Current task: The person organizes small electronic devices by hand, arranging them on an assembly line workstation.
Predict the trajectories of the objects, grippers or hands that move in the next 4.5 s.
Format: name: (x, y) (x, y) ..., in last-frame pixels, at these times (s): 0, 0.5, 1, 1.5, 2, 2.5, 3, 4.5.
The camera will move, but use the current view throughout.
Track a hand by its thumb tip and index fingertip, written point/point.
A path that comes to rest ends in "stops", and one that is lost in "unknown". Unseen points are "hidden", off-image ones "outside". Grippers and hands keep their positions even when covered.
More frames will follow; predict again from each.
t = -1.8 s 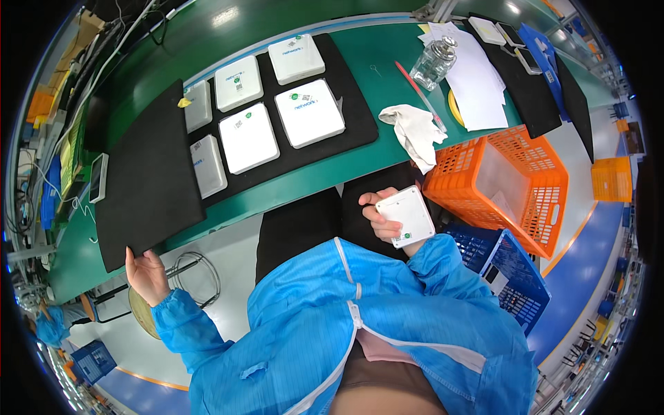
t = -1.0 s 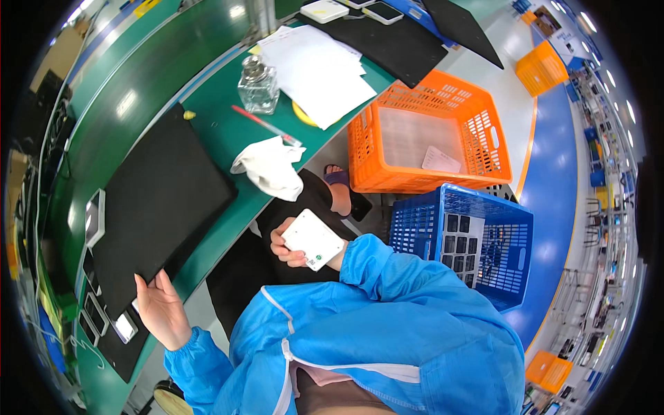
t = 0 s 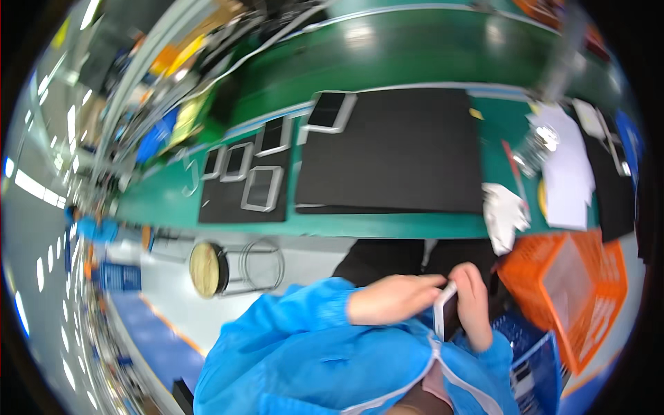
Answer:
white square device with black screen: (445, 309) (438, 304) (427, 303) (430, 301) (425, 306) (413, 298) (398, 306) (399, 299)
left hand: (436, 297)/(446, 274) (406, 313)/(427, 286) (390, 309)/(419, 286) (396, 307)/(421, 284) (392, 314)/(406, 277) (379, 303)/(392, 245) (366, 305)/(387, 281) (375, 302)/(391, 272)
right hand: (458, 274)/(454, 280) (454, 310)/(456, 293) (452, 323)/(446, 298) (452, 323)/(446, 301) (448, 319)/(450, 297) (430, 325)/(426, 293) (424, 330)/(415, 309) (416, 319)/(420, 298)

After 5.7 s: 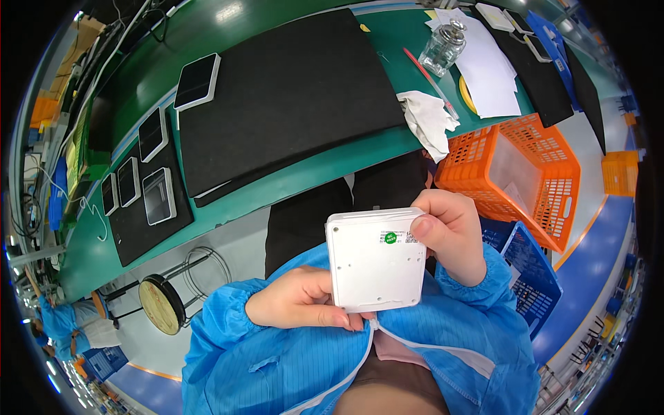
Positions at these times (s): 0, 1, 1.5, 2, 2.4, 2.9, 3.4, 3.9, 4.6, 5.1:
white square device with black screen: (377, 260) (378, 251) (363, 242) (364, 245) (345, 254) (332, 242) (340, 251) (349, 260) (345, 265) (353, 289)
left hand: (343, 323)/(371, 305) (348, 299)/(368, 273) (362, 298)/(319, 203) (343, 296)/(320, 209) (347, 287)/(359, 220) (255, 221)/(371, 204) (264, 227)/(358, 208) (277, 227)/(365, 222) (292, 272)/(372, 215) (363, 302)/(379, 258)
right hand: (405, 223)/(407, 232) (418, 201)/(410, 227) (409, 195)/(394, 225) (411, 191)/(394, 225) (370, 236)/(366, 241) (428, 207)/(407, 201) (360, 294)/(365, 252) (361, 309)/(373, 261) (371, 332)/(372, 300) (380, 277)/(380, 243)

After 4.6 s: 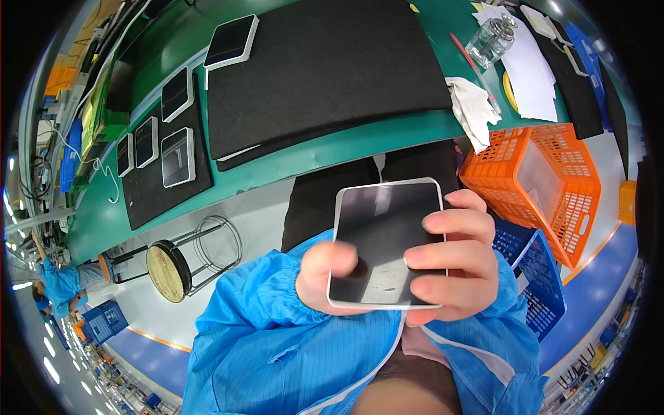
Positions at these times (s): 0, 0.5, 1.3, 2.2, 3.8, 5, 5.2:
white square device with black screen: (387, 245) (385, 273) (375, 254) (368, 272) (363, 215) (511, 177) (498, 179)
left hand: (330, 247)/(415, 196) (395, 287)/(423, 242) (321, 212)/(389, 211) (325, 228)/(387, 249) (291, 191)/(346, 183) (302, 169)/(304, 183) (310, 154)/(310, 169)
right hand: (404, 321)/(412, 287) (411, 263)/(417, 227) (374, 345)/(391, 269) (342, 352)/(377, 304) (383, 278)/(394, 217) (515, 179)/(516, 178) (506, 182)/(509, 182)

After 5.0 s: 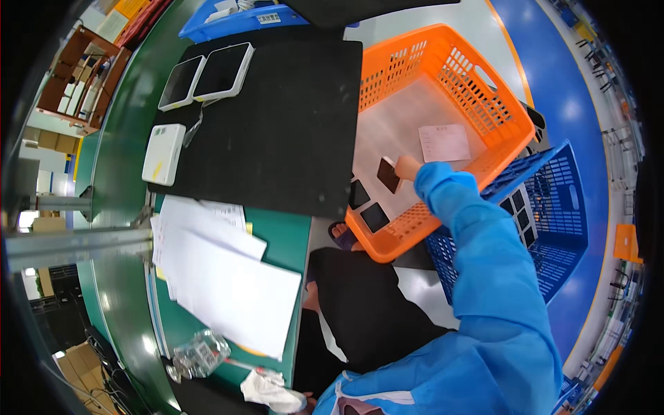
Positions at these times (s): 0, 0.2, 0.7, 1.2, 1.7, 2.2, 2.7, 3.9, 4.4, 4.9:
white square device with black screen: (389, 174) (386, 184) (386, 193) hidden hidden hidden hidden hidden hidden hidden
white square device with black screen: outside outside outside outside outside outside (189, 402) outside outside outside
left hand: (294, 386)/(306, 387) (284, 381)/(296, 382) (285, 389)/(297, 392) (283, 387)/(294, 391) (312, 397)/(324, 393) outside (199, 404)/(175, 410) outside outside outside
right hand: (392, 171)/(393, 164) (393, 176)/(395, 166) (386, 203)/(389, 180) (388, 213)/(394, 191) (382, 189)/(378, 179) (355, 291)/(349, 267) (339, 261)/(347, 242) outside outside outside

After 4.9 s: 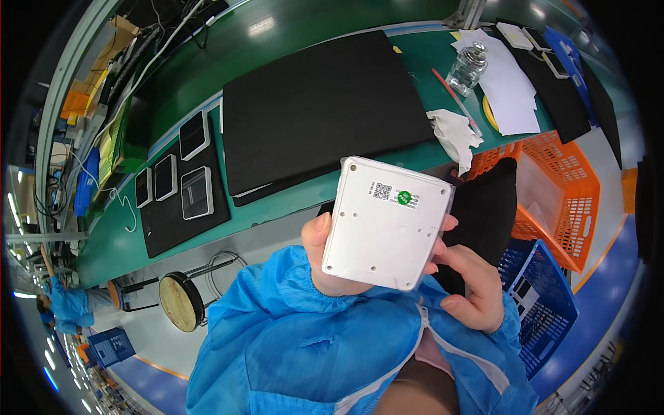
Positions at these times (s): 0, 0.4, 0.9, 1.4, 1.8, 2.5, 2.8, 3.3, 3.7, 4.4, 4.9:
white square device with black screen: (387, 224) (420, 225) (423, 251) (426, 260) (434, 276) (400, 279) (412, 249) (413, 267) (408, 268) (402, 254) (418, 272)
left hand: (310, 206)/(424, 187) (414, 275)/(383, 170) (375, 235)/(386, 206) (374, 244)/(388, 215) (382, 250)/(391, 236) (372, 278)/(385, 263) (388, 271)/(394, 223) (386, 275)/(400, 230) (375, 271)/(398, 237) (371, 259)/(387, 222) (385, 298)/(404, 264)
right hand: (431, 311)/(435, 248) (427, 270)/(452, 227) (467, 283)/(452, 236) (470, 298)/(452, 248) (473, 323)/(461, 256) (423, 303)/(411, 260) (426, 282)/(417, 248) (441, 272)/(436, 247) (444, 278)/(432, 250) (437, 271)/(428, 242) (436, 268)/(432, 249)

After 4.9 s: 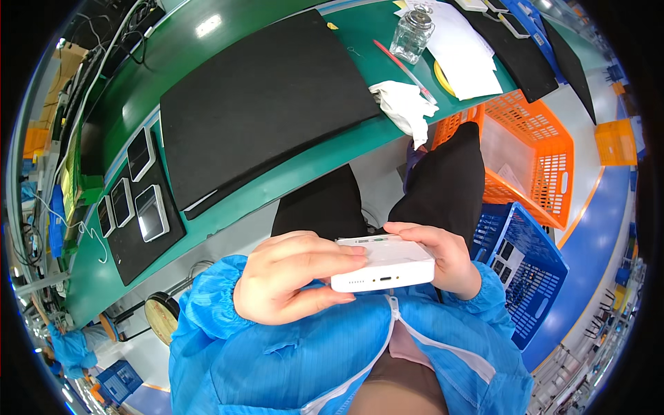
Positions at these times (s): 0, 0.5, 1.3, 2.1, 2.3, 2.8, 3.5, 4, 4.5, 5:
white square device with black screen: (382, 262) (383, 278) (386, 284) (386, 283) (384, 279) (381, 256) (403, 236) (391, 262) (396, 223) (385, 254)
left hand: (346, 298)/(359, 260) (342, 310)/(354, 272) (341, 314)/(354, 283) unknown
right hand: (404, 253)/(395, 234) (414, 272)/(408, 253) (424, 277)/(420, 261) (421, 275)/(416, 259) (421, 273)/(414, 254) (430, 214)/(403, 201) (430, 244)/(444, 198) (425, 254)/(412, 229) (413, 237)/(413, 202) (422, 262)/(401, 235)

